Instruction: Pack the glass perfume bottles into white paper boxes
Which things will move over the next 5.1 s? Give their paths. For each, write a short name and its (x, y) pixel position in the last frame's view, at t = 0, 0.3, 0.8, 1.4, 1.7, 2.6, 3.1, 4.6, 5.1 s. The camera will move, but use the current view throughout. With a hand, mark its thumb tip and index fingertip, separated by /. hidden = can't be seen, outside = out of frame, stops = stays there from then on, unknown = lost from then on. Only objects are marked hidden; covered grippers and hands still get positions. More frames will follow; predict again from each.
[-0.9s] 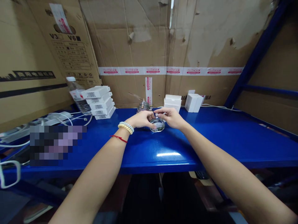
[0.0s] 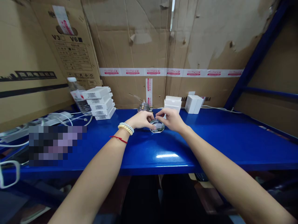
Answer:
clear round glass perfume bottle: (157, 126) (156, 124) (156, 124) (157, 124) (156, 124) (158, 125) (190, 125) (193, 116) (193, 116)
shiny metallic perfume cap: hidden hidden hidden (165, 117) (165, 120) (159, 116) (191, 116) (192, 108) (192, 108)
white paper box with printed text: (173, 105) (173, 105) (173, 105) (173, 105) (173, 105) (173, 105) (173, 105) (162, 116) (163, 117)
left hand: (157, 130)/(153, 123) (153, 126)/(151, 123) (153, 127)/(151, 123) (154, 128)/(152, 122) (155, 126)/(153, 119) (157, 131)/(151, 127) (160, 129)/(155, 125) (155, 104)/(155, 105) (162, 117)/(159, 110)
right hand: (157, 117)/(157, 117) (154, 121)/(155, 116) (155, 121)/(155, 117) (167, 118)/(163, 116) (164, 122)/(163, 120) (160, 127)/(156, 113) (192, 126)/(190, 121) (164, 114)/(168, 104) (171, 110)/(172, 108)

